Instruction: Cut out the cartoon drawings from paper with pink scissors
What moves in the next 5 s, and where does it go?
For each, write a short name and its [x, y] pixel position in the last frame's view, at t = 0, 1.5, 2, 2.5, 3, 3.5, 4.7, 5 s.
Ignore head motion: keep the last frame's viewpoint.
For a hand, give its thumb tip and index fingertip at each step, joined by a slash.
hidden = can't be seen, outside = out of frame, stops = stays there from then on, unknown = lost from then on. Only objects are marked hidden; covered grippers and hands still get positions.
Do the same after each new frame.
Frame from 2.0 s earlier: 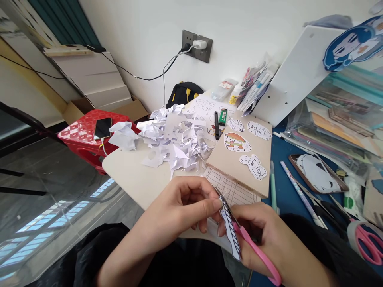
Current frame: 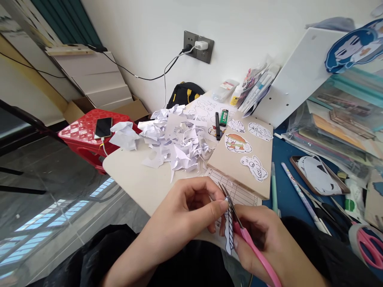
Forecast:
pink scissors: [242, 230] [242, 233] [243, 235] [243, 235] [243, 235] [241, 234] [242, 236] [247, 238]
striped paper cutout: [230, 226] [210, 229] [208, 228] [208, 228] [207, 227] [212, 230] [209, 232] [208, 236]
left hand: [237, 209]/[222, 213] [234, 207]/[214, 211] [234, 207]/[213, 211] [230, 205]/[213, 208] [234, 209]/[214, 211] [236, 209]/[214, 212] [236, 213]/[213, 216] [237, 217]/[214, 218]
right hand: [229, 243]/[225, 247] [230, 250]/[228, 254] [237, 249]/[229, 253] [237, 251]/[229, 254] [238, 253]/[229, 257] [235, 251]/[231, 257] [239, 254]/[229, 259] [245, 255]/[234, 265]

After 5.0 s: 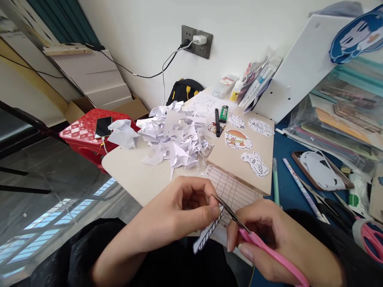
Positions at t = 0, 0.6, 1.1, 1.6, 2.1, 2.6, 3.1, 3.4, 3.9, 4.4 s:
pink scissors: [248, 234] [249, 235] [248, 235] [247, 235] [252, 213] [250, 204] [252, 204] [243, 204] [239, 200] [245, 201]
striped paper cutout: [207, 233] [206, 233] [205, 234] [205, 234] [211, 221] [230, 205] [227, 194] [245, 122] [235, 131] hidden
left hand: [237, 213]/[213, 215] [234, 213]/[214, 214] [236, 213]/[213, 215] [235, 215]/[213, 215] [226, 197]/[214, 206] [230, 186]/[227, 196] [232, 177]/[218, 181] [244, 116]/[231, 118] [240, 130]/[234, 129] [229, 181]/[239, 170]
right hand: [245, 252]/[234, 261] [249, 253]/[233, 261] [248, 254]/[233, 263] [245, 253]/[231, 263] [232, 235]/[236, 229] [228, 217]/[240, 214] [228, 210]/[241, 214] [219, 203]/[228, 218] [219, 200]/[223, 214] [222, 200]/[225, 213]

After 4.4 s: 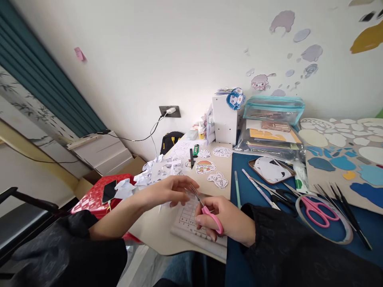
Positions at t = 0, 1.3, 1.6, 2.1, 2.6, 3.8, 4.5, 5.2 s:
pink scissors: [206, 210] [206, 210] [206, 213] [205, 216] [210, 223] [220, 199] [271, 187] [267, 189]
small round cartoon cutout: hidden hidden hidden hidden hidden [205, 171] [215, 173] [210, 174]
left hand: [190, 199]/[199, 190] [160, 160]/[159, 167] [158, 157]/[157, 161] [176, 168]/[174, 169] [210, 179]/[214, 178] [197, 168]/[204, 169] [215, 174]/[215, 168] [209, 178]/[211, 172]
right hand: [189, 214]/[194, 223] [190, 221]/[199, 223] [189, 219]/[198, 226] [189, 235]/[194, 231] [190, 258]/[199, 235] [200, 204]/[207, 203] [267, 185]/[267, 181] [234, 188]/[234, 184]

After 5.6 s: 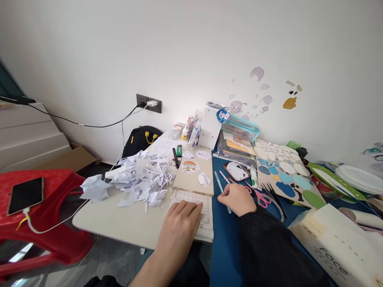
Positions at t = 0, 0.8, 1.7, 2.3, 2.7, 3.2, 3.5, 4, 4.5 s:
mint green pen: [222, 191] [298, 210] [223, 204] [225, 200] [231, 203] [221, 206] [244, 226] [219, 190] [219, 190]
small round cartoon cutout: [198, 184] [199, 210] stops
left hand: [196, 215]/[203, 209] [181, 245]/[184, 260] [194, 228]/[198, 234] [199, 226]/[200, 235] [192, 224]/[196, 229] [195, 225]/[199, 228] unknown
right hand: [218, 188]/[220, 189] [266, 196]/[268, 220] [197, 190]/[200, 205] [197, 189]/[204, 207] [207, 188]/[211, 208] [197, 197]/[198, 215] [197, 206]/[197, 224] [227, 187]/[229, 189] [227, 181]/[231, 178]

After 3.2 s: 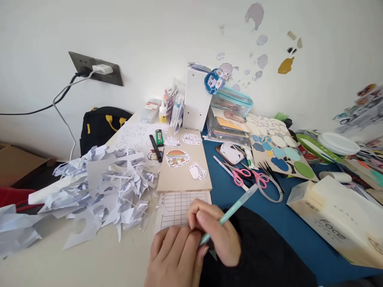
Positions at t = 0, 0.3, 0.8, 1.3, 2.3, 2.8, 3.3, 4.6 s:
mint green pen: [230, 212] [277, 250] [216, 179] stops
purple patterned pen: [229, 172] [229, 172] [229, 172] [221, 163] [287, 265] [289, 232] [238, 208] [231, 197]
white pen cap: hidden hidden hidden hidden outside [192, 286] [203, 252] [205, 249]
right hand: [196, 212]/[201, 234] [203, 242]/[207, 267] [226, 176]/[228, 178] [224, 168]/[228, 164] [217, 259]/[248, 278] [239, 197]/[229, 204] [201, 192]/[209, 207] [203, 200]/[207, 211]

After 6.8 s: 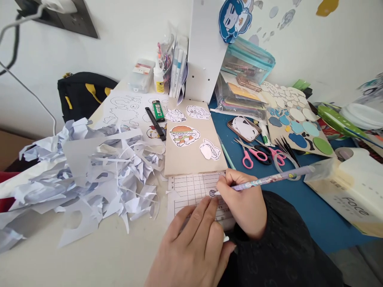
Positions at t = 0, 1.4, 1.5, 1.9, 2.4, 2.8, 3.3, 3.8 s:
striped paper cutout: [211, 149] [208, 146] [209, 148] [227, 154] [223, 151] [220, 150] [224, 147] [224, 180]
purple patterned pen: [271, 179] [222, 192] [223, 191] [263, 197] [232, 174] [218, 176] [232, 179] [250, 227]
white pen cap: [226, 238] [210, 229] [211, 228] [210, 227] [208, 228] stops
left hand: [227, 239]/[217, 235] [215, 230]/[210, 227] [216, 231]/[211, 227] [214, 229]/[210, 226] [212, 230]/[208, 230] [214, 229]/[210, 229] [210, 229]/[209, 231] [211, 227]/[210, 230]
right hand: [222, 181]/[231, 196] [205, 156]/[205, 158] [211, 152]/[208, 153] [230, 154]/[241, 158] [221, 143]/[223, 145] [213, 145]/[215, 147] [225, 146]/[224, 146] [230, 178]/[235, 180]

